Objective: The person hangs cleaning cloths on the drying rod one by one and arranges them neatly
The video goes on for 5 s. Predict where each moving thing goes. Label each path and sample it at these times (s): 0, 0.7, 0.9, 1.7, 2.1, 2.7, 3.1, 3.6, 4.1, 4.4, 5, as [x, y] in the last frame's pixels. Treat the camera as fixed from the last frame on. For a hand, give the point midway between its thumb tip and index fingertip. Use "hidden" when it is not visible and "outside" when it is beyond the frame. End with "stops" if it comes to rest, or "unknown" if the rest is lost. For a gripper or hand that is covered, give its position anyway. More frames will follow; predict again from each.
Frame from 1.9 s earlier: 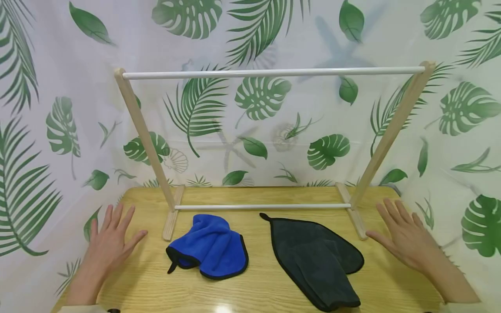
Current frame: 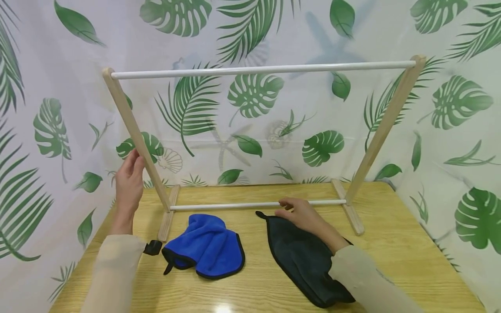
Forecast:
dark gray cleaning cloth: [305, 257] [305, 259] [302, 258] [303, 257] [307, 252] [302, 238] [301, 203] [313, 178] [321, 154] [323, 136] [320, 121]
right hand: [283, 202] [276, 210] [276, 215] [278, 217] [282, 204] [300, 180] [313, 158] [322, 127] [335, 94] [338, 73] [337, 53]

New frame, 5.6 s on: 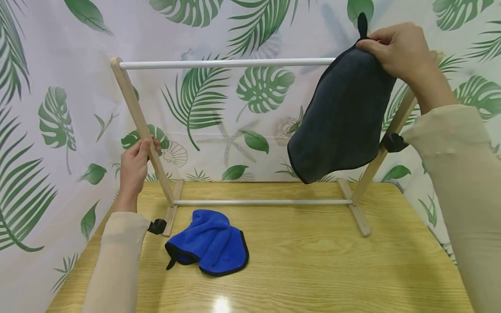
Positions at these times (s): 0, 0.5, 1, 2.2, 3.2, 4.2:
dark gray cleaning cloth: [343, 116] [343, 119] [342, 118] [344, 118] [343, 120] [321, 125]
left hand: [170, 139] [170, 139] [186, 142] [288, 148] [299, 146] [276, 135]

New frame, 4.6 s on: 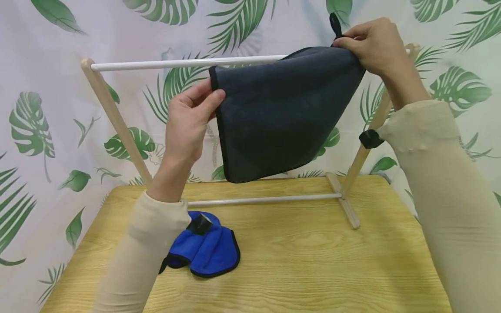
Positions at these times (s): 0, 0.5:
dark gray cleaning cloth: [282, 109] [273, 83]
left hand: [234, 91] [224, 44]

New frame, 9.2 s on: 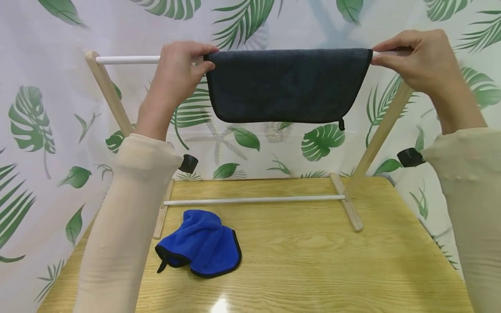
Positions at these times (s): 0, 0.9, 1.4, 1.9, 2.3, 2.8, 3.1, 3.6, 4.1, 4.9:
dark gray cleaning cloth: [287, 84] [285, 84] [285, 85] [285, 85] [278, 87] [257, 88] [239, 88] [209, 90] [190, 90] [174, 92]
left hand: [226, 66] [220, 77] [226, 75] [227, 76] [221, 76] [202, 76] [186, 77] [159, 78] [139, 78] [120, 81]

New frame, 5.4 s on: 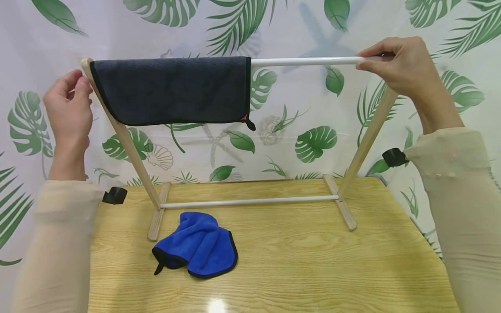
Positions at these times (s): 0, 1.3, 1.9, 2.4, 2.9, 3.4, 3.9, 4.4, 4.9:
left hand: [106, 81] [125, 81] stops
right hand: [357, 71] [360, 69] [361, 72] [318, 130] [286, 172] [264, 202] [254, 219] [247, 231] [241, 239]

